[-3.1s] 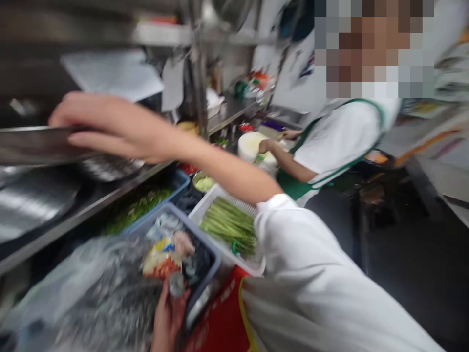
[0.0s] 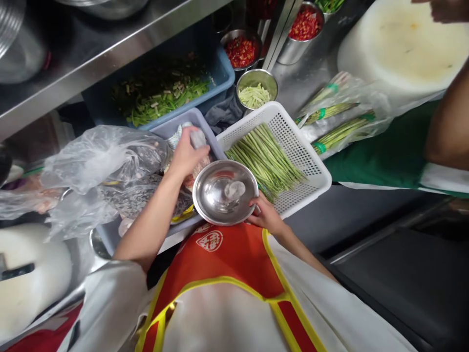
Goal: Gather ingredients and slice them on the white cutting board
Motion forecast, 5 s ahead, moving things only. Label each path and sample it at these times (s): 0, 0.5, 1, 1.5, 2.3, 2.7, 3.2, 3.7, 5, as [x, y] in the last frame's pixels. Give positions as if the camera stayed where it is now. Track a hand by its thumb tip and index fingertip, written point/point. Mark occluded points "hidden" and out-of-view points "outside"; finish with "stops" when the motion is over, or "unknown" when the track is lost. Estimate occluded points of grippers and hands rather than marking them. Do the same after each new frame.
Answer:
peeled raw shrimp: [198, 140] [218, 196] [218, 194] [216, 196] [214, 196] [214, 195] [213, 195] [213, 195] hidden
peeled raw shrimp: hidden hidden hidden [182, 132] [219, 181] [224, 175] [224, 175] [224, 175] hidden
left hand: [206, 149]/[199, 133] [191, 136]/[193, 129] [190, 140]/[186, 132] [184, 138]/[177, 127] [206, 174]/[210, 167] [207, 151]/[203, 138] [202, 145]/[200, 133] [196, 145]/[196, 136] [202, 153]/[205, 141]

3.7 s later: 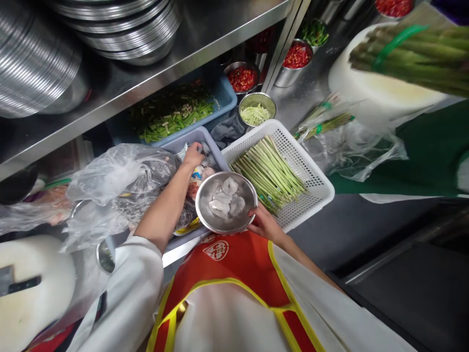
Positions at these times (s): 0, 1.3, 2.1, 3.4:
left hand: [202, 158]/[203, 150] [208, 166]/[211, 154] [209, 160]/[206, 144] [222, 202]/[225, 194]

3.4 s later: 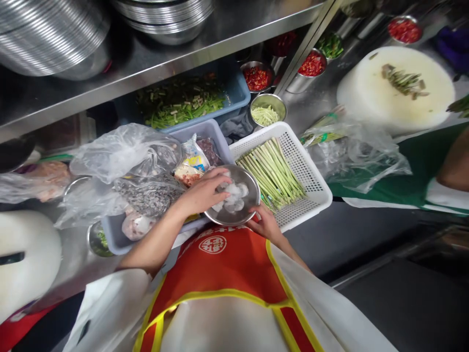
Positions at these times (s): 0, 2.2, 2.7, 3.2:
shallow steel bowl: [233, 196] [266, 193] hidden hidden
left hand: [229, 193]/[232, 186] [229, 173]/[225, 172] unknown
right hand: [244, 218]/[247, 213] [273, 219]/[278, 214] unknown

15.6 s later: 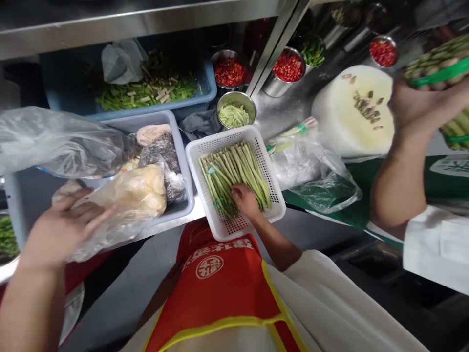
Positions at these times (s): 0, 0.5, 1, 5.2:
right hand: [234, 191]/[230, 189] [226, 207]/[232, 216] [144, 247]/[169, 250] unknown

